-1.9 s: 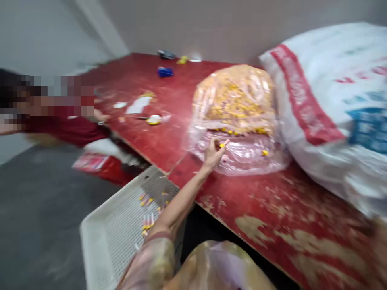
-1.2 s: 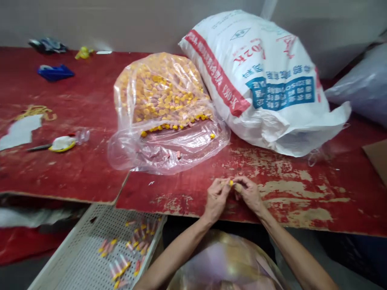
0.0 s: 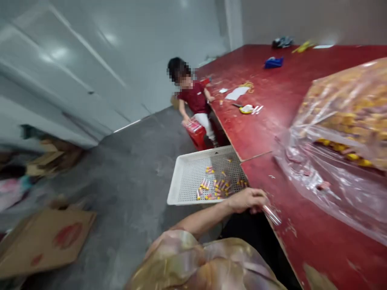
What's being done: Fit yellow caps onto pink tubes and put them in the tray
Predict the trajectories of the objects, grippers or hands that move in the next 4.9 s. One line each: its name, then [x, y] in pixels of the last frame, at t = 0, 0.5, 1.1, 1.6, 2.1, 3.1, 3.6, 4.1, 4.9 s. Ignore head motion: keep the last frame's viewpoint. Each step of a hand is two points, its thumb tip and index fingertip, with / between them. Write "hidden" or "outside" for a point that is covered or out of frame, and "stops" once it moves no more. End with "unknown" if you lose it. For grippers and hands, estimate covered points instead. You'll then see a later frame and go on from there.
pink tube with yellow cap: hidden hidden hidden outside outside [333, 276] [238, 190] hidden hidden
clear plastic cover: hidden hidden hidden outside outside [341, 288] [242, 192] hidden hidden
left hand: [269, 201]/[266, 204] [251, 165]/[252, 166] [341, 150]/[339, 147] outside outside [381, 245]/[372, 278] [245, 190]/[238, 190] [300, 170]/[302, 171] outside

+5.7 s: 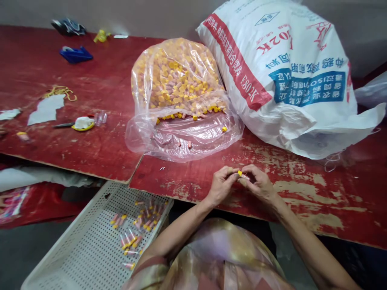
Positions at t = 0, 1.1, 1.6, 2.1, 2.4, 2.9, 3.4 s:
pink tube with yellow cap: [242, 174] [143, 214] hidden hidden hidden hidden hidden
clear plastic cover: [247, 177] [149, 210] hidden hidden hidden hidden hidden
pink tube with yellow cap: hidden hidden hidden hidden [205, 140] [253, 173] [227, 196]
clear plastic cover: hidden hidden hidden hidden hidden [257, 176] [231, 197]
left hand: [239, 174]/[241, 174] [143, 207]/[148, 215] [175, 142]/[178, 144] [192, 116]/[192, 118] [210, 140]/[205, 140] [250, 173]/[252, 172] [221, 161]/[231, 176]

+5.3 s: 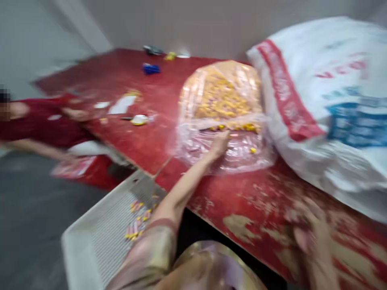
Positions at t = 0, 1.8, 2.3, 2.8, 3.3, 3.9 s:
pink tube with yellow cap: hidden hidden hidden hidden [230, 134] [261, 200]
clear plastic cover: hidden hidden hidden hidden [298, 201] [267, 206]

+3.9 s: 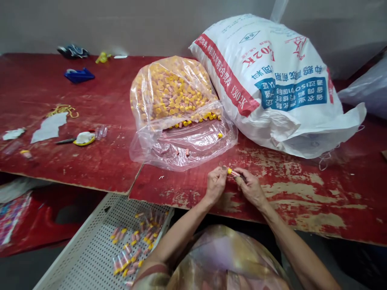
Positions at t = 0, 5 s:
left hand: [225, 165]/[231, 176] [178, 130]/[180, 127]

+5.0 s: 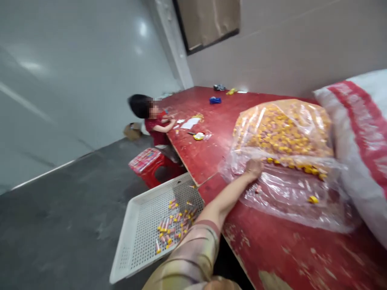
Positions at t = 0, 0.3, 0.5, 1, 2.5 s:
pink tube with yellow cap: hidden [279, 190] outside outside hidden
left hand: [262, 163]/[264, 160] [285, 194]/[280, 190] [356, 283]/[350, 271] outside/[348, 277] [243, 231]/[240, 234]

